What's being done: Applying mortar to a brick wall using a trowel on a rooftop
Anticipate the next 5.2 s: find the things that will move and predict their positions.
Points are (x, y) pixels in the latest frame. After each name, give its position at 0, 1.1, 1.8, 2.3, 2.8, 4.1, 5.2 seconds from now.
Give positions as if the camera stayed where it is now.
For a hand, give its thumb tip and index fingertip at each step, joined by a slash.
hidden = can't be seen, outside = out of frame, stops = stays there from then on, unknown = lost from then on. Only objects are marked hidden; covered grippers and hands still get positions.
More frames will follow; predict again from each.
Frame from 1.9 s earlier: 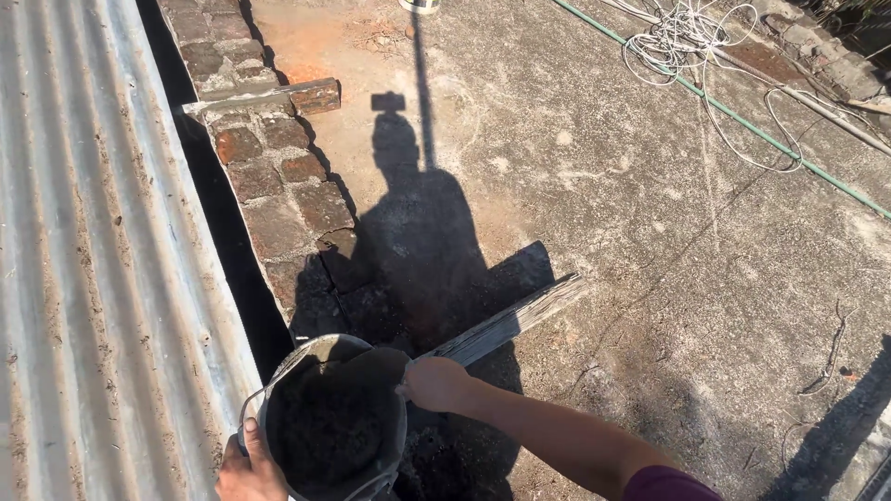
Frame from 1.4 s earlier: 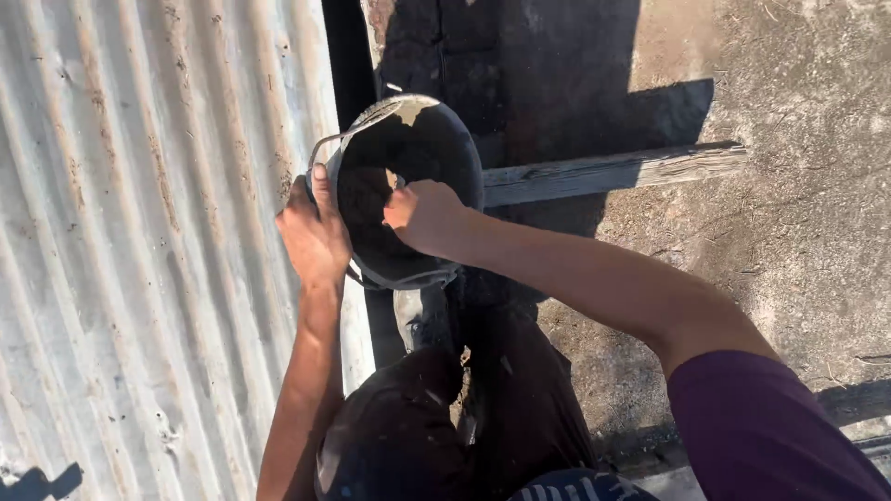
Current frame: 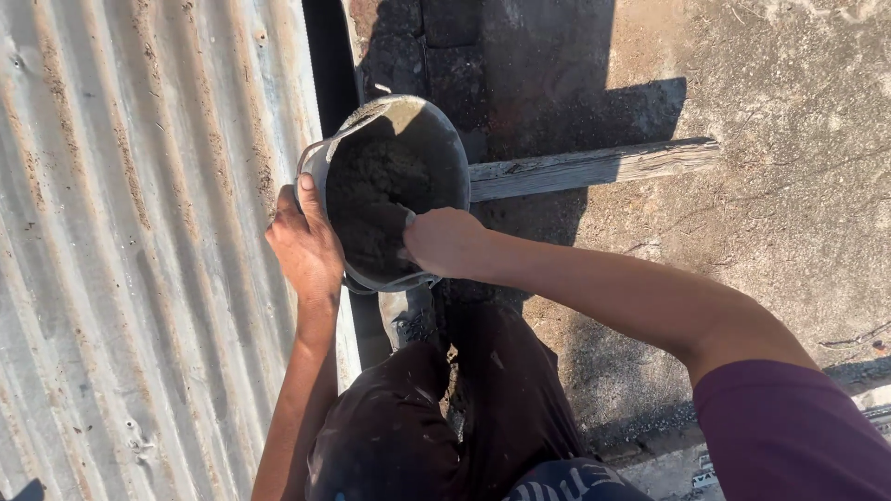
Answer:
gray bucket of mortar: (390, 195) (397, 188) (403, 191) (406, 196) (405, 192) (416, 195) (396, 181)
metal trowel: (390, 223) (461, 142) (389, 223) (476, 170) (448, 156) (418, 237) (528, 244)
left hand: (301, 167)/(307, 187) (312, 188)/(320, 214) (316, 175)/(324, 208) (321, 168)/(316, 189) (321, 170)/(319, 191) (320, 199)/(321, 234) (309, 156)/(290, 206)
right hand: (413, 227)/(438, 230) (493, 180)/(487, 187) (412, 231)/(431, 242) (482, 187)/(503, 197) (457, 197)/(476, 206) (452, 267)/(456, 286) (520, 263)/(523, 281)

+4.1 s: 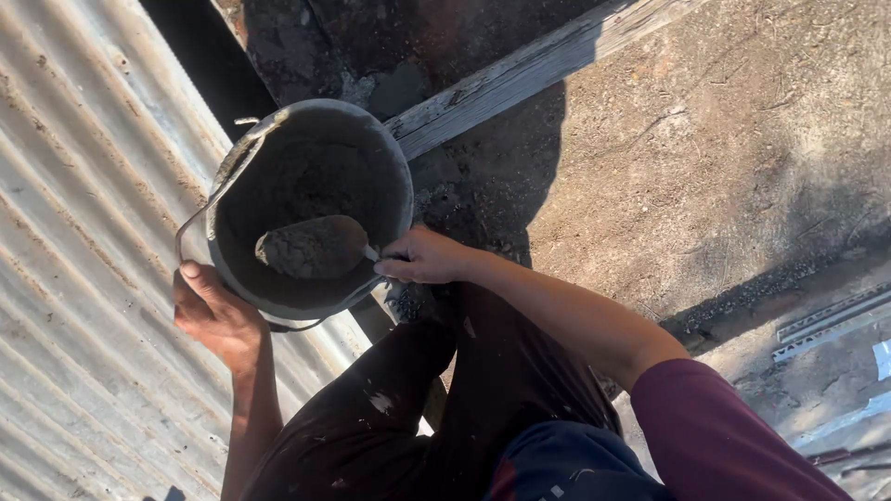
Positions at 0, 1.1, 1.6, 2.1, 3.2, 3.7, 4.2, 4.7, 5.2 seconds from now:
gray bucket of mortar: (309, 209) (295, 193) (271, 204) (267, 201) (303, 202) (305, 213) (283, 209) (245, 219) (247, 209)
metal trowel: (334, 248) (495, 189) (525, 212) (474, 203) (571, 197) (319, 171) (504, 178) (497, 217) (444, 218)
left hand: (183, 269)/(222, 289) (147, 233)/(175, 275) (129, 243)/(156, 284) (158, 228)/(141, 246) (158, 234)/(197, 265) (182, 231)/(209, 247) (139, 251)/(178, 277) (123, 292)/(162, 315) (117, 274)/(146, 305)
right hand: (381, 268)/(397, 282) (491, 214)/(501, 231) (550, 234)/(550, 250) (493, 186)/(495, 190) (505, 258)/(519, 260) (334, 226)/(362, 247) (487, 251)/(510, 257) (520, 228)/(537, 246) (453, 242)/(439, 253)

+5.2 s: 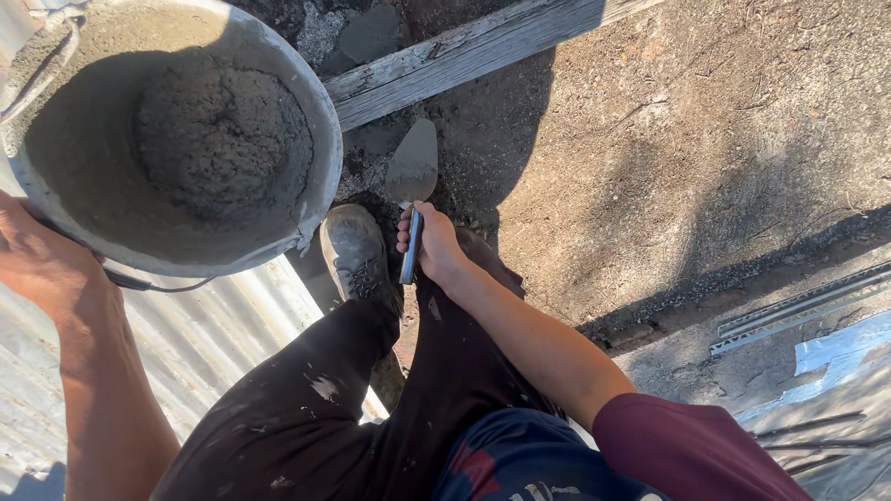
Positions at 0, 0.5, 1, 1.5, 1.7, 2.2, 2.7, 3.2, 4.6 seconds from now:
gray bucket of mortar: (174, 132) (188, 138) (187, 138) (191, 131) (193, 132) (199, 130) (203, 125) (183, 141) (247, 124)
metal trowel: (412, 174) (380, 168) (375, 175) (392, 181) (392, 215) (413, 203) (537, 154) (475, 131) (361, 112)
left hand: outside/(31, 237) (4, 204)/(30, 245) (14, 203)/(26, 247) (5, 197)/(18, 214) outside (1, 176)/(54, 234) (1, 151)/(37, 213) outside/(21, 220) (47, 135)/(106, 185)
right hand: (419, 202)/(403, 212) (380, 197)/(364, 209) (380, 208)/(365, 224) (389, 207)/(385, 228) (389, 238)/(380, 255) (419, 231)/(411, 247) (531, 193)/(531, 214) (478, 158)/(479, 173) (401, 173)/(413, 162)

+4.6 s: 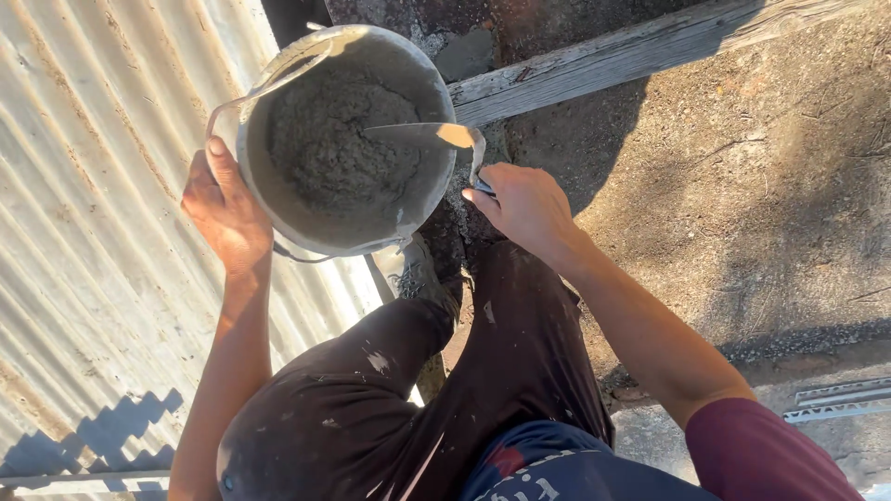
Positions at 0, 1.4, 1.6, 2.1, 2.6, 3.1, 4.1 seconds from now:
gray bucket of mortar: (347, 141) (333, 161) (327, 152) (330, 154) (346, 156) (331, 145) (325, 151)
metal trowel: (443, 136) (395, 140) (359, 173) (392, 135) (382, 217) (512, 200) (518, 178)
left hand: (205, 142)/(235, 182) (225, 161)/(250, 174) (220, 162)/(243, 176) (214, 167)/(240, 195) (223, 162)/(246, 193) (202, 182)/(233, 209) (198, 169)/(225, 200)
right hand: (471, 193)/(484, 184) (413, 182)/(436, 181) (394, 200)/(422, 206) (430, 184)/(449, 173) (413, 226)/(432, 225) (530, 242)/(531, 263) (512, 219)/(523, 222)

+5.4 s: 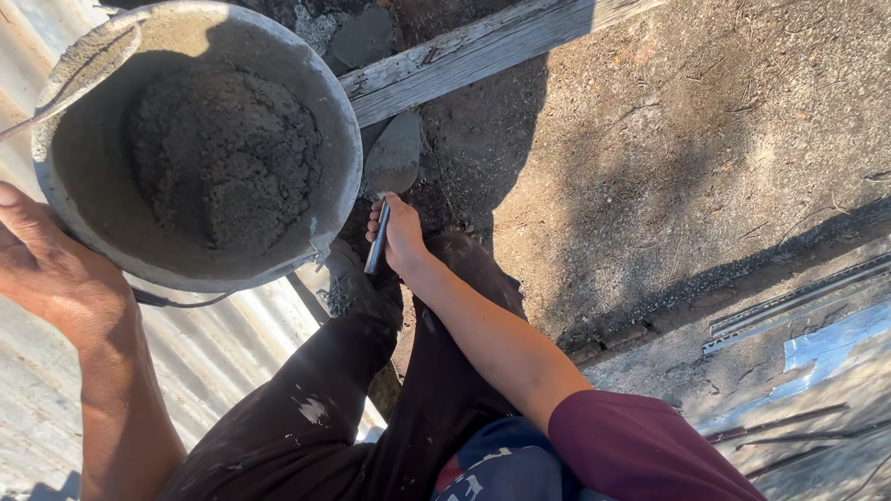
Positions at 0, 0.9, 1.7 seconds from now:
metal trowel: (391, 166) (374, 186) (368, 215)
left hand: outside/(42, 250) outside/(27, 238) outside/(23, 240)
right hand: (391, 189)/(376, 204) (372, 211)/(361, 229) (378, 235)/(374, 256)

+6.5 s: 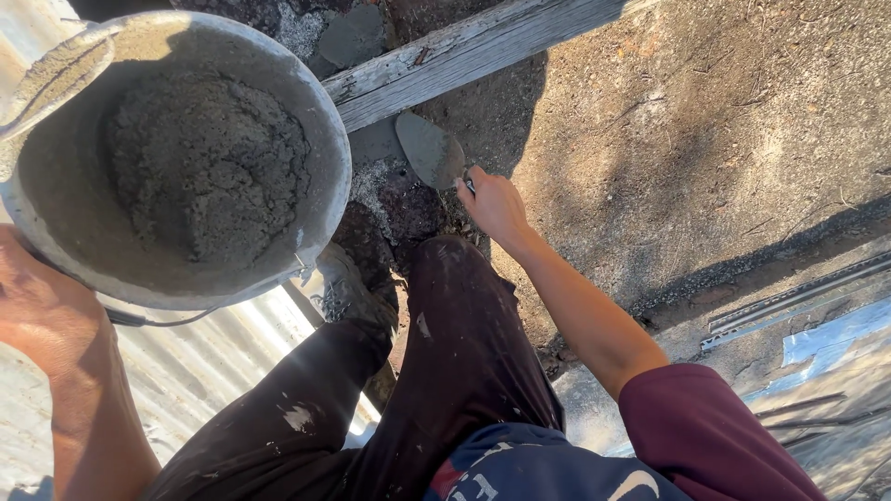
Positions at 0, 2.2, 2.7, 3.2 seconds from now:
gray bucket of mortar: (177, 160) hidden outside outside
metal trowel: (436, 156) outside outside outside
right hand: (457, 184)/(471, 195) outside outside outside

